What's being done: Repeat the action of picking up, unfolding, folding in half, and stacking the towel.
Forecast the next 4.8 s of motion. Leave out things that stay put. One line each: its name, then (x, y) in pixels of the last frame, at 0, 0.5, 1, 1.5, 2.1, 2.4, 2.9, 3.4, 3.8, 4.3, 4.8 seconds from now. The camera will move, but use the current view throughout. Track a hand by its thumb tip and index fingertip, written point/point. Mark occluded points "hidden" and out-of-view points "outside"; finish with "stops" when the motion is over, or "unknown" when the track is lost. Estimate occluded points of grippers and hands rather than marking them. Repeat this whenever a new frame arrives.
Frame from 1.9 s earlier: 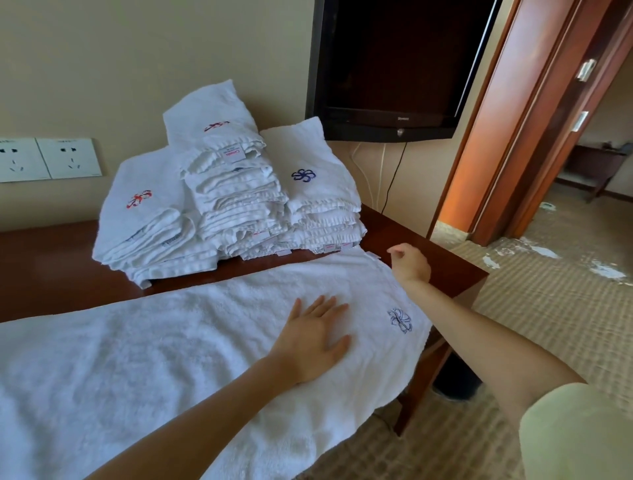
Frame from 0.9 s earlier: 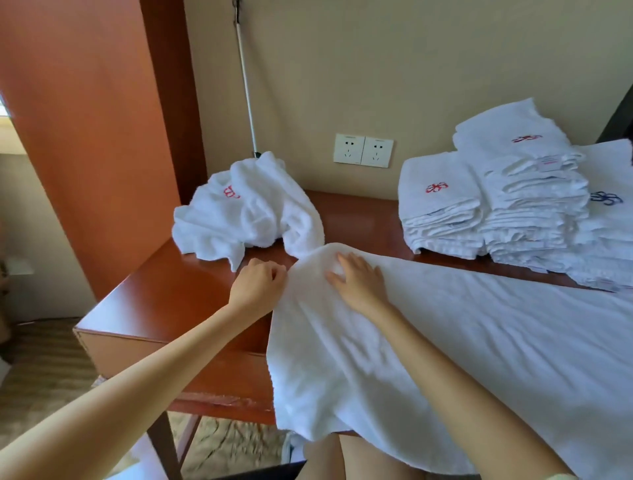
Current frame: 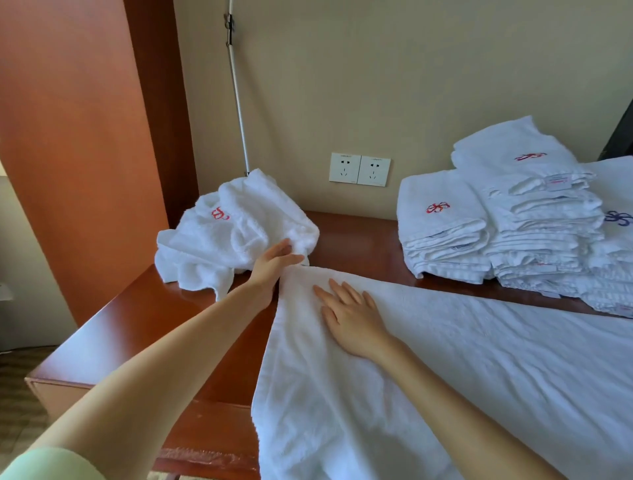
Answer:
white towel with blue flower logo: (485, 381) (476, 390) (474, 394) (490, 398) (501, 409) (501, 409) (501, 409) (497, 417) (510, 436) (527, 428) (529, 421)
left hand: (305, 258)/(295, 242) (304, 278)/(304, 261) (286, 275)/(281, 267) (311, 297)/(312, 271) (350, 353)/(357, 337) (363, 457)/(391, 444) outside/(370, 470) outside/(359, 473) (346, 448)/(366, 451) outside/(384, 396) (306, 366)/(298, 400)
right hand: (325, 303)/(316, 282) (321, 305)/(316, 283) (318, 307)/(320, 284) (319, 307)/(320, 285) (361, 335)/(352, 326) (414, 421)/(402, 407) outside outside outside/(379, 465) (428, 417)/(420, 413) (395, 373)/(399, 384)

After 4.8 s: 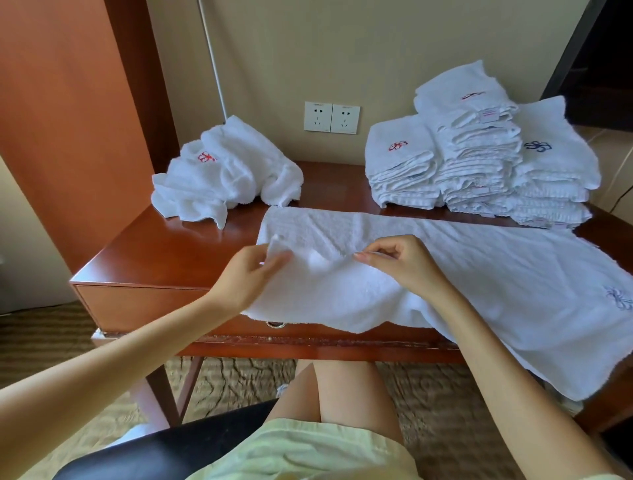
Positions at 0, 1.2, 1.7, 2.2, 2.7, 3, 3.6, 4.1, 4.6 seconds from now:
white towel with blue flower logo: (445, 277) (407, 272) (395, 269) (396, 268) (405, 271) (389, 278) (397, 285) (402, 286) (389, 286)
left hand: (290, 251)/(286, 277) (460, 326)/(471, 316) (457, 348)/(473, 338) (471, 342)/(489, 339) (547, 274)/(533, 273) (474, 270)/(451, 273) (479, 267)/(458, 266) (486, 267)/(475, 269) (467, 268)/(476, 264)
right hand: (355, 255)/(359, 264) (487, 286)/(484, 280) (579, 382)/(568, 393) (624, 380)/(617, 385) outside (632, 262)/outside outside outside outside

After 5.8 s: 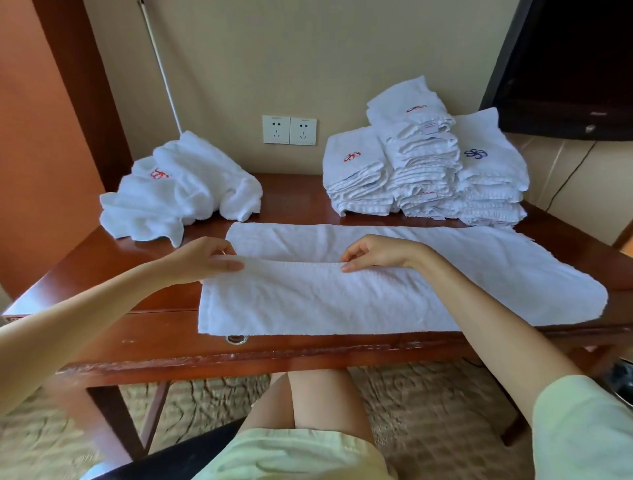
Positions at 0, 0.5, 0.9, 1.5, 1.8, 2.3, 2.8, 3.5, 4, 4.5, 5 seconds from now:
white towel with blue flower logo: (401, 282) (397, 281) (395, 280) (396, 280) (380, 282) (379, 283) (390, 282) (389, 291) (392, 293) (384, 294) (386, 295)
left hand: (243, 266)/(233, 269) (233, 268)/(238, 257) (249, 257)/(259, 250) (254, 229)/(261, 220) (326, 237)/(327, 227) (326, 236)/(321, 224) (250, 228)/(248, 216) (225, 260)/(235, 250) (201, 311)/(223, 304) (347, 274)/(337, 270) (417, 242)/(414, 253)
right hand: (341, 269)/(337, 271) (336, 270)/(337, 267) (331, 246)/(328, 243) (323, 230)/(326, 214) (380, 231)/(384, 221) (416, 241)/(422, 230) (303, 230)/(308, 218) (322, 262)/(331, 260) (304, 323)/(309, 312) (416, 250)/(411, 245) (529, 255)/(537, 255)

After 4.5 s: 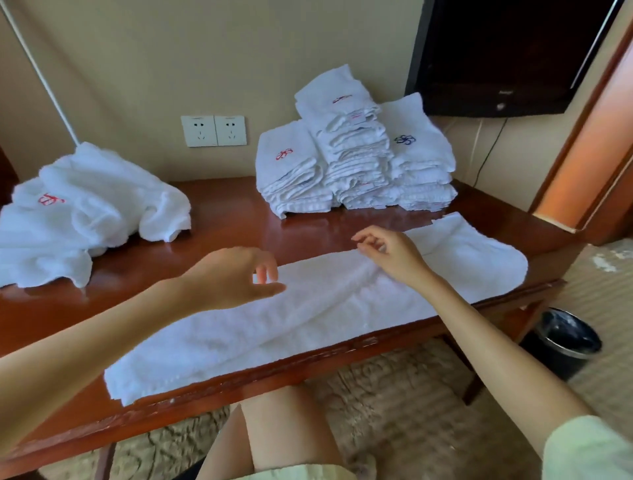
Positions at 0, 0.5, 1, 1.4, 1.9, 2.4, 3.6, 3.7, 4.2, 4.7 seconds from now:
white towel with blue flower logo: (331, 299) (338, 294) (340, 290) (336, 271) (337, 270) (344, 262) (336, 266) (337, 266) stops
left hand: (288, 287)/(277, 283) (359, 237)/(358, 249) (352, 235)/(335, 247) (352, 220)/(339, 226) (375, 241)/(376, 220) (361, 234)/(392, 211) (411, 271)/(432, 251) (448, 264)/(454, 246) (468, 270)/(471, 239) (466, 269)/(471, 245)
right hand: (359, 247)/(353, 242) (463, 232)/(471, 231) (463, 223)/(472, 225) (451, 211)/(459, 211) (433, 212)/(451, 205) (500, 196)/(499, 196) (496, 224)/(499, 234) (486, 211)/(491, 223) (482, 214)/(473, 209) (457, 224)/(453, 223)

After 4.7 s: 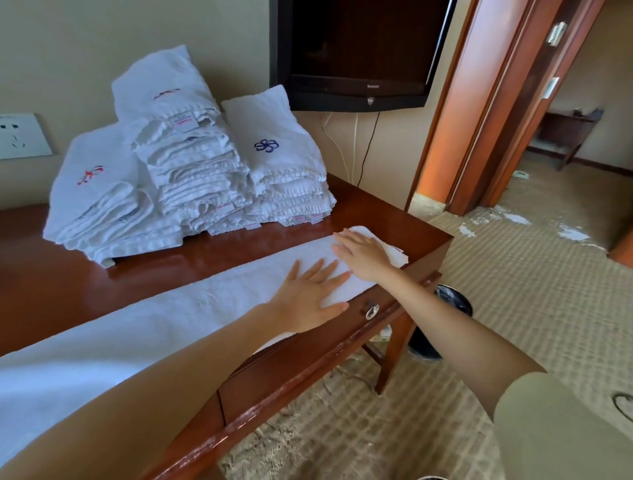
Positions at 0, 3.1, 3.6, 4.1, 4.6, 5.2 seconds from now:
white towel with blue flower logo: (203, 319) (272, 330) (297, 303) (294, 305) (288, 316) (236, 308)
left hand: (345, 301)/(349, 268) (263, 350)/(231, 275) (252, 334)/(276, 279) (213, 345)/(267, 293) (234, 376)/(255, 315) (162, 256)/(166, 205)

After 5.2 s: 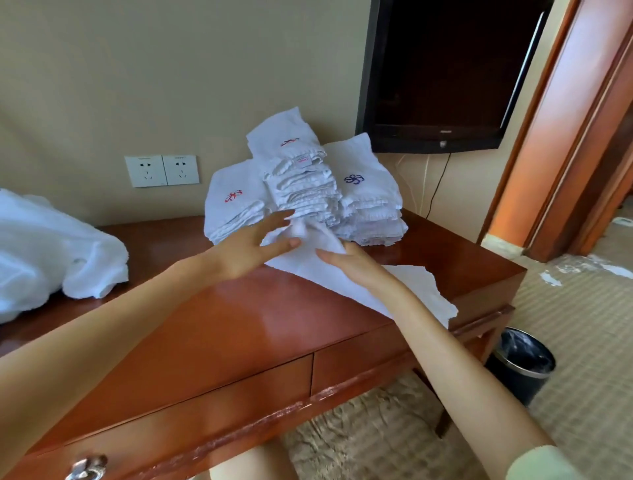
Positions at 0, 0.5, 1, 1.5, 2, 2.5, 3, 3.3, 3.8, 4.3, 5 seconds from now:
white towel with blue flower logo: (351, 275) (383, 182) (385, 135) (355, 157) (352, 157) (339, 159) hidden hidden hidden hidden hidden
white towel with red flower logo: (35, 242) (35, 242) (35, 242) (35, 242) (35, 242) (35, 242) (35, 242) (35, 242) (35, 242) (26, 267) (147, 261)
crumpled plain white towel: (20, 292) (20, 292) (20, 292) (20, 292) (20, 292) (20, 292) (20, 292) (20, 292) outside outside outside
left hand: (301, 241)/(299, 212) (372, 258)/(361, 224) (391, 201)/(391, 197) (361, 183)/(363, 191) (347, 239)/(349, 229) (99, 334)/(107, 313) outside outside outside outside outside
right hand: (313, 253)/(308, 237) (402, 127)/(389, 134) (394, 77)/(390, 87) (349, 149)/(359, 143) (367, 167)/(370, 160) (181, 271)/(174, 250) outside outside outside outside/(28, 250) (186, 221)/(191, 229)

